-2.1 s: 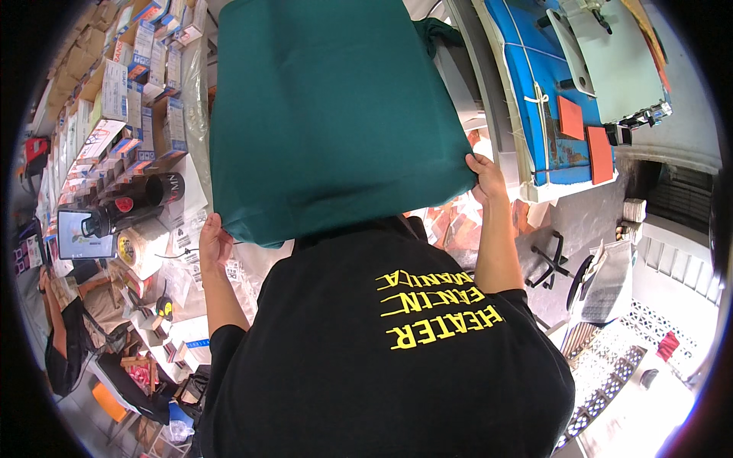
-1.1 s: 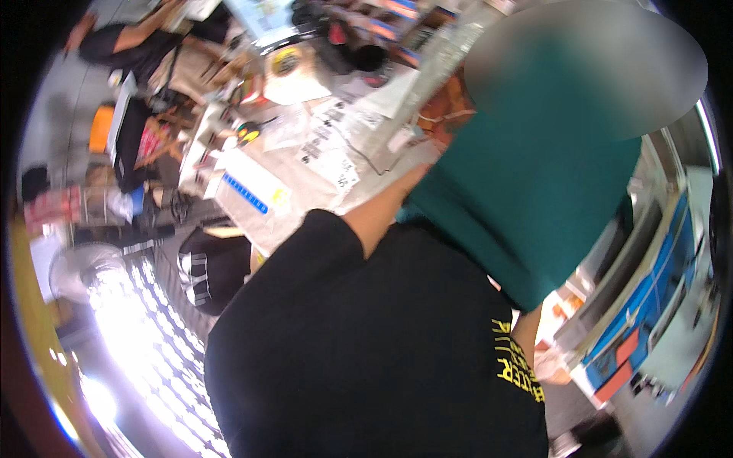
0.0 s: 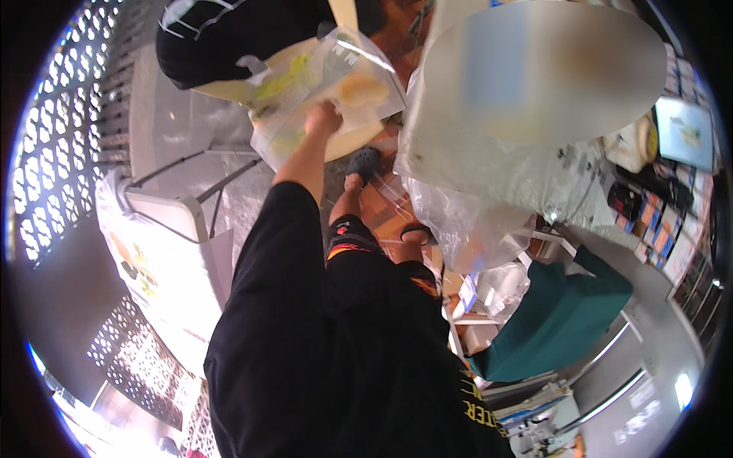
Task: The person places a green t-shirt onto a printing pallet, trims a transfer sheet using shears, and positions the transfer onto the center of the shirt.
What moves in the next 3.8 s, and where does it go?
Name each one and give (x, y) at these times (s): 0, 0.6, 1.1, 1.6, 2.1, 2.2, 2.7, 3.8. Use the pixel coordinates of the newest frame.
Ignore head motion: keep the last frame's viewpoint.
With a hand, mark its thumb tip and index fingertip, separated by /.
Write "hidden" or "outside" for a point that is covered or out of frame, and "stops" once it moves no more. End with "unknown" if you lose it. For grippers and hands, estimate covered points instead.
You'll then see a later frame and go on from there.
transfer sheet with round white logo: (346, 57) (347, 51) (332, 60) (313, 55) (655, 230) (640, 318) (551, 348) (538, 365)
black-handled shears: hidden hidden hidden hidden outside outside outside (513, 343)
transfer film with large white lettering: (300, 124) (312, 109) (283, 106) (298, 135) (611, 299) (608, 366) (583, 324) (576, 314)
left hand: (338, 114)/(333, 107) (317, 94)/(289, 80) (297, 101)/(274, 82) (295, 93)/(286, 87) (622, 255)/(638, 234) (607, 328)/(614, 336) (538, 332)/(555, 330) (537, 335)/(550, 338)
right hand: (447, 341)/(445, 336) (425, 347)/(423, 348) (397, 340)/(398, 342) (408, 329)/(404, 328) outside outside outside (514, 346)/(512, 335)

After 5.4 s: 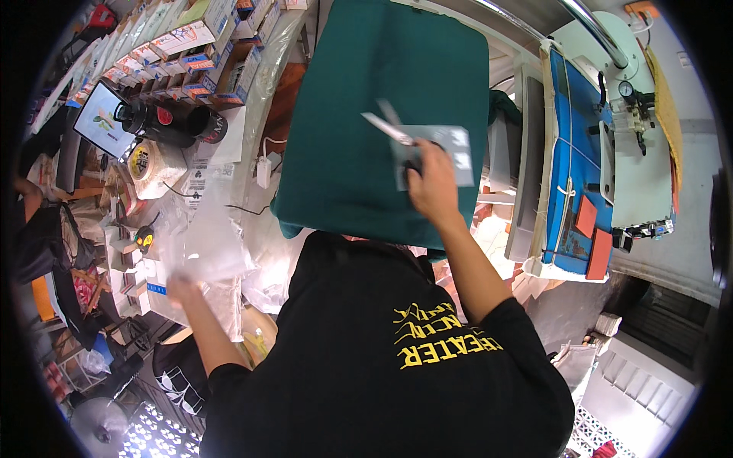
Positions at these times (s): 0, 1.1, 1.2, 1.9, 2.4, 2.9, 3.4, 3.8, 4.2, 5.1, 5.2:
transfer sheet with round white logo: (435, 153) (405, 128) (397, 144) (386, 149) (387, 149) (387, 157) (388, 150) (393, 156) (392, 156) (391, 161) (389, 163)
black-handled shears: (407, 140) (425, 227) (434, 230) (397, 226) (396, 227) (404, 208) (426, 215) (388, 216) (389, 216) (391, 206) (394, 198)
left hand: (180, 269)/(180, 269) (409, 167)/(415, 146) (391, 181)/(404, 159) (386, 192)/(397, 187) (386, 191)/(399, 187) (384, 196)/(397, 193) (382, 197)/(383, 166) (379, 184)/(388, 178) stops
right hand: (415, 170)/(423, 142) (412, 250)/(415, 236) (420, 247)/(422, 233) (385, 246)/(390, 231) (385, 244)/(389, 231) (393, 220)/(396, 213) (412, 232)/(417, 219) (377, 236)/(381, 223) (378, 234)/(383, 221) (381, 220)/(385, 211) (383, 210)/(387, 202)

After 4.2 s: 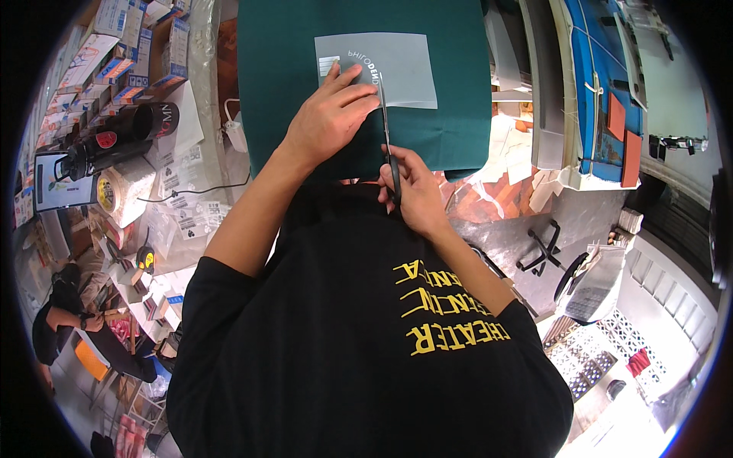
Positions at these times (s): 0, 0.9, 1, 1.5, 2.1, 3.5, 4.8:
transfer sheet with round white logo: (371, 71) (371, 78) (369, 81) (356, 87) (346, 75) (349, 81) (341, 92)
black-handled shears: (388, 143) (388, 131) (388, 121) (418, 108) (385, 141) (384, 145) (422, 156)
blank rectangular film offcut: (410, 71) (410, 78) (409, 81) (443, 83) hidden hidden hidden
small blank film strip: hidden hidden hidden hidden (385, 73) (385, 78) (461, 101)
left hand: (362, 109)/(375, 99) (366, 109)/(377, 102) (366, 111)/(377, 103) (363, 125)/(361, 101) (356, 109)/(365, 93) (357, 107)/(368, 98) (356, 127)/(357, 114)
right hand: (381, 169)/(382, 151) (379, 151)/(382, 138) (378, 139)/(382, 127) (416, 127)/(416, 110) (378, 170)/(378, 150) (377, 170)/(378, 153) (417, 179)/(415, 160)

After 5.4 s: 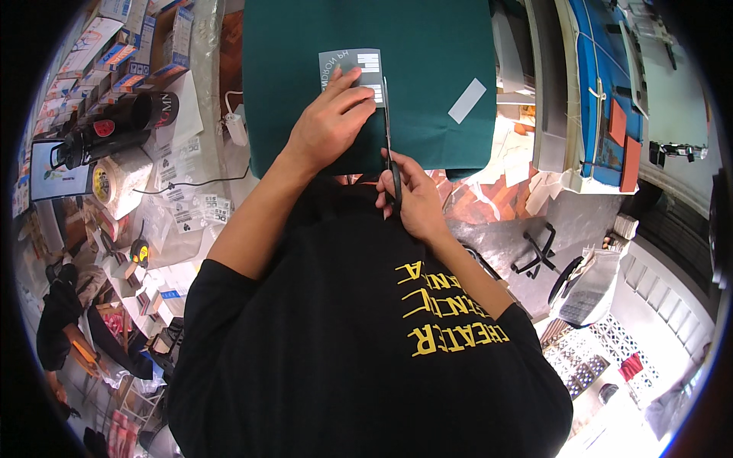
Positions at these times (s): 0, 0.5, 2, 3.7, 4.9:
transfer sheet with round white logo: (350, 78) hidden (355, 86) outside outside
black-handled shears: (389, 147) (389, 149) (411, 135) hidden hidden
right hand: (382, 174)/(381, 154) (381, 177)/(382, 156) (410, 157)/(407, 140) unknown

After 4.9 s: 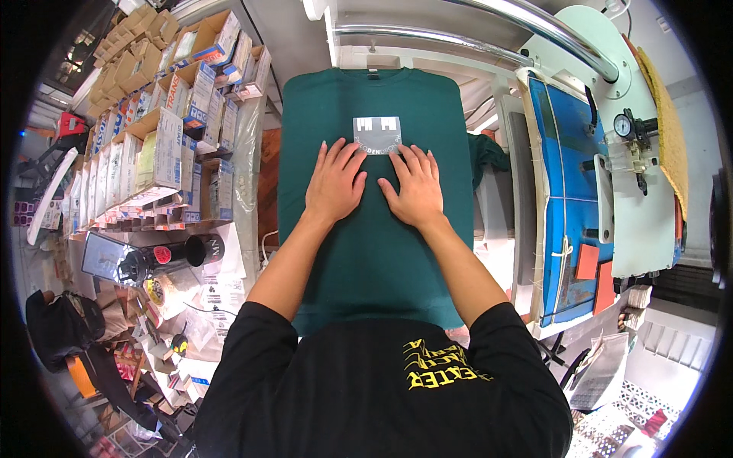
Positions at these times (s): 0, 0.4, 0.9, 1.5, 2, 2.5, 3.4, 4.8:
left hand: (363, 174)/(364, 152) (362, 174)/(363, 153) (359, 121)/(364, 107) (344, 91)/(343, 89) (298, 96)/(297, 93) (290, 108)/(281, 112) (289, 117)/(284, 123) (284, 279)/(281, 278)
right hand: (384, 180)/(397, 153) (385, 180)/(399, 153) (394, 123)/(398, 114) (408, 92)/(412, 90) (451, 97)/(456, 96) (465, 110)/(473, 111) (458, 109)/(469, 117) (472, 258)/(474, 257)

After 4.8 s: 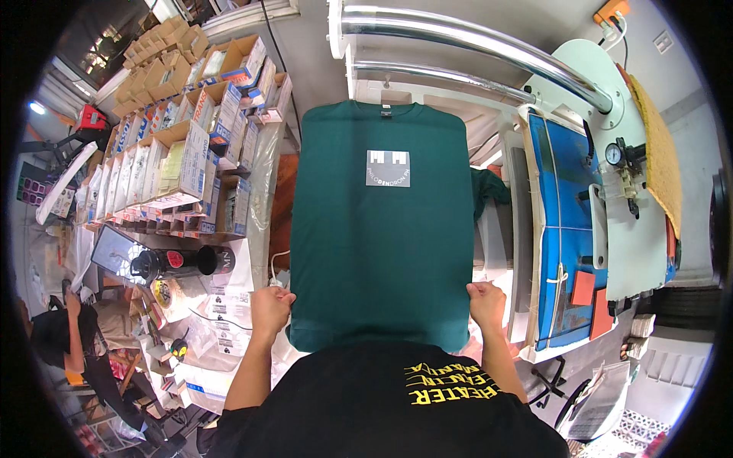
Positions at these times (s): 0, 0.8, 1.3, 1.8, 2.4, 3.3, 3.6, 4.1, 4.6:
left hand: (291, 297)/(287, 296) (299, 234)/(297, 228) (295, 222)/(289, 218) (336, 206)/(335, 191) (374, 209)/(375, 186) (371, 208)/(374, 185) (331, 161)/(333, 154) (265, 167)/(286, 166) (244, 169)/(250, 164)
right hand: (470, 286)/(473, 286) (468, 236)/(473, 236) (470, 215)/(474, 217) (423, 209)/(436, 189) (393, 212)/(409, 184) (393, 213)/(408, 184) (453, 182)/(459, 181) (511, 186)/(500, 174) (518, 189)/(511, 180)

